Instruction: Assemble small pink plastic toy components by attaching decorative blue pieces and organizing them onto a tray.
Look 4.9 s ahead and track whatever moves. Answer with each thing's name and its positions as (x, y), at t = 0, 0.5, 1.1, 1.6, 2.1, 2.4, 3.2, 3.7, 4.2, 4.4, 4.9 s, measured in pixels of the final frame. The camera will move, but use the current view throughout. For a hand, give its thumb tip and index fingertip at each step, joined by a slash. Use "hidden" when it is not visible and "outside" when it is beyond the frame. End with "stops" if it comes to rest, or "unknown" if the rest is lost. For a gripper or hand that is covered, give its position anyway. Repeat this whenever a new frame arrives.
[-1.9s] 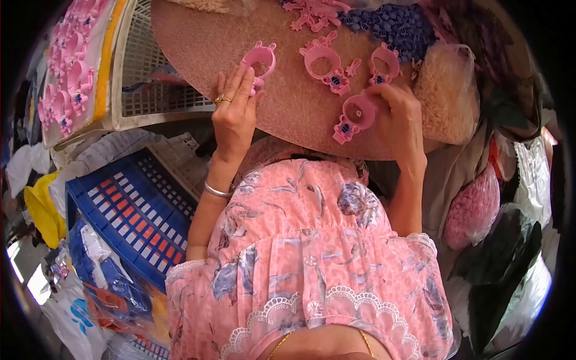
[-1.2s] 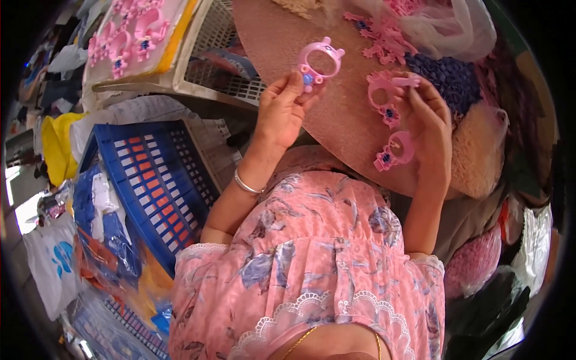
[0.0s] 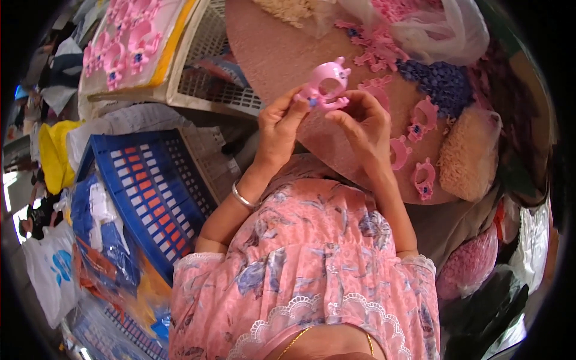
pink ring-shaped toy with blue piece: (326, 84) (309, 79) (325, 79) (343, 93) (349, 104) (328, 88) (98, 71) (93, 56) stops
pink ring-shaped toy with blue piece: (376, 90) (376, 90) (376, 90) (376, 90) (376, 90) (376, 90) (376, 90) (376, 90) (376, 90) (376, 90) (352, 79)
small pink toy arm: (336, 103) (318, 93) hidden hidden hidden hidden hidden hidden hidden hidden hidden
small pink toy arm: hidden hidden (365, 110) (344, 112) (351, 115) hidden hidden hidden hidden hidden hidden
left hand: (306, 95)/(313, 85) (289, 88)/(297, 87) (305, 87)/(316, 84) (324, 99)/(333, 89) (333, 116)/(335, 101) (310, 101)/(320, 98) (103, 82)/(95, 78) (101, 94)/(89, 85) (315, 110)/(314, 82) (376, 134)/(376, 93) (340, 121)/(350, 108)
right hand: (331, 111)/(336, 98) (401, 86)/(396, 68) (366, 104)/(358, 94) (349, 115)/(348, 107) (356, 116)/(356, 103) (364, 88)/(365, 59) (429, 102)/(428, 90) (422, 109)/(422, 99) (419, 116)/(420, 109) (416, 117)/(417, 109) (385, 75)/(381, 65)

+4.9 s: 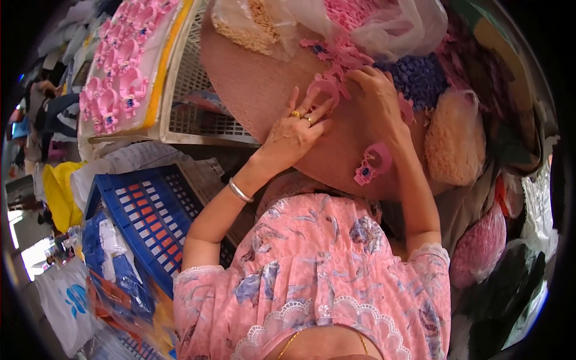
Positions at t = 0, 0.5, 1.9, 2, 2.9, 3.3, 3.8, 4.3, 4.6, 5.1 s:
pink ring-shaped toy with blue piece: (322, 94) (321, 99) (302, 77) (307, 77) (334, 88) (337, 95) (335, 98) (332, 110) (336, 102) (331, 107)
left hand: (320, 135)/(327, 121) (314, 124)/(305, 95) (294, 95)/(282, 78) (302, 96)/(290, 80) (327, 116)/(309, 88) (329, 121)/(318, 94) (328, 126)/(315, 99) (326, 131)/(318, 105) (326, 126)/(315, 99) (315, 133)/(326, 111)
right hand: (355, 83)/(349, 73) (279, 36)/(276, 31) (349, 84)/(343, 77) (348, 86)/(344, 81) (344, 105)/(340, 100) (337, 104)/(338, 98) (329, 109)/(333, 103) (337, 109)/(329, 101) (351, 96)/(344, 72) (346, 93)/(344, 92)

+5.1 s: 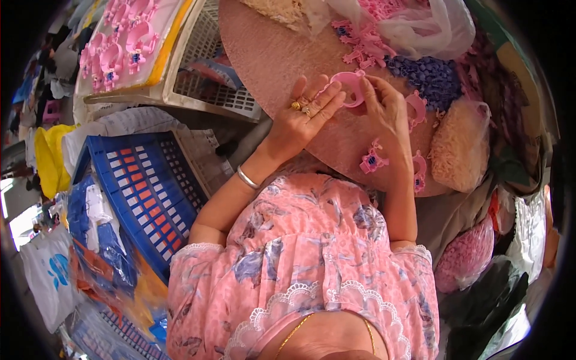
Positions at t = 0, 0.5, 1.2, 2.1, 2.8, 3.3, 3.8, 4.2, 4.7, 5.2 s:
pink ring-shaped toy with blue piece: (346, 91) (308, 68) (331, 63) (331, 73) (313, 65) (325, 69) (324, 74) (327, 100) (282, 65) (61, 93)
small pink toy arm: hidden (358, 76) (350, 93) (339, 88) (321, 79) hidden hidden hidden hidden hidden
small pink toy arm: hidden hidden hidden hidden (350, 62) (325, 85) (325, 86) hidden hidden hidden
left hand: (326, 114)/(342, 93) (290, 80)/(299, 77) (309, 78)/(318, 65) (317, 88)/(321, 75) (291, 73)/(303, 75) (307, 82)/(310, 70) (309, 87)/(309, 73) (313, 104)/(320, 92) (259, 86)/(268, 69) (78, 90)/(63, 97)
right hand: (364, 79)/(361, 79) (362, 81)/(366, 72) (349, 96)/(352, 80) (335, 92)/(345, 80) (350, 70)/(344, 62) (331, 88)/(326, 79) (335, 85)/(330, 77) (338, 108)/(317, 97) (392, 81)/(379, 59) (406, 98)/(400, 87)

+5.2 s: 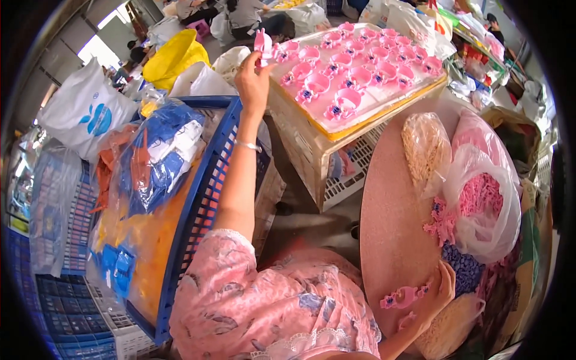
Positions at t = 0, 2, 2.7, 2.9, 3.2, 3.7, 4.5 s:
pink ring-shaped toy with blue piece: (400, 297) (414, 267) (409, 240) (413, 250) (415, 260) (412, 260) (410, 259)
left hand: (273, 65)/(260, 53) (371, 276)/(384, 271) (384, 247)/(385, 228) (386, 258)/(390, 241) (389, 269)/(396, 256) (390, 270)/(392, 253) (390, 270)/(393, 252)
right hand: (439, 271)/(441, 262) (410, 290)/(412, 282) (395, 273)/(400, 260) (402, 267)/(408, 260) (404, 261)/(408, 258) (404, 264)/(405, 261) (402, 266)/(405, 258)

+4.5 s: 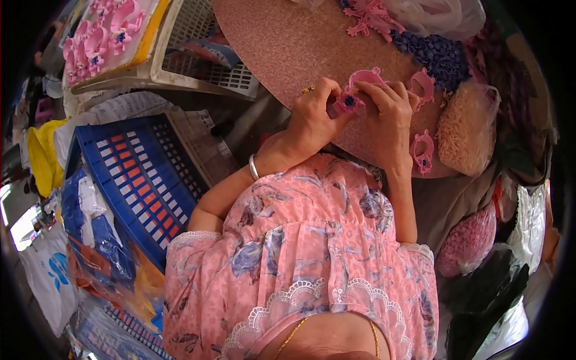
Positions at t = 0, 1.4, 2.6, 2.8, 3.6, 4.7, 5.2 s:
pink ring-shaped toy with blue piece: (360, 88) (311, 58) (331, 57) (339, 61) (352, 71) (345, 73) (332, 69)
left hand: (354, 109)/(339, 88) (313, 83)/(294, 71) (331, 86)/(313, 70) (335, 89)/(318, 73) (338, 94)/(331, 79) (341, 100)/(330, 86) (329, 100)/(316, 72)
right hand: (364, 95)/(359, 85) (396, 88)/(401, 87) (340, 70)/(336, 61) (354, 75)/(353, 69) (355, 87)/(343, 80) (348, 84)/(341, 76) (415, 102)/(417, 92)

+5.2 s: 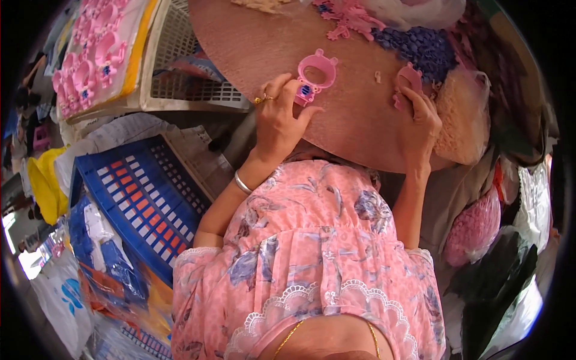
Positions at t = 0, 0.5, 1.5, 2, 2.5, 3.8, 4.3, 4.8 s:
pink ring-shaped toy with blue piece: (315, 76) (306, 70) (290, 57) (292, 57) (314, 64) (303, 53) (305, 56) (134, 55)
small pink toy arm: hidden hidden (362, 63) (317, 78) (323, 88) hidden hidden hidden
small pink toy arm: hidden hidden (329, 50) (329, 50) hidden (306, 72) (310, 68) hidden
left hand: (316, 107)/(299, 81) (304, 94)/(301, 72) (266, 65)/(278, 65) (276, 68)/(283, 59) (298, 77)/(297, 64) (285, 69)/(288, 55) (294, 76)/(291, 61) (136, 84)/(130, 69)
right hand: (402, 97)/(403, 87) (381, 80)/(379, 70) (373, 51)/(362, 48) (323, 87)/(318, 73) (324, 90)/(322, 80) (304, 77)/(307, 66) (304, 76)/(318, 60) (378, 59)/(391, 39)

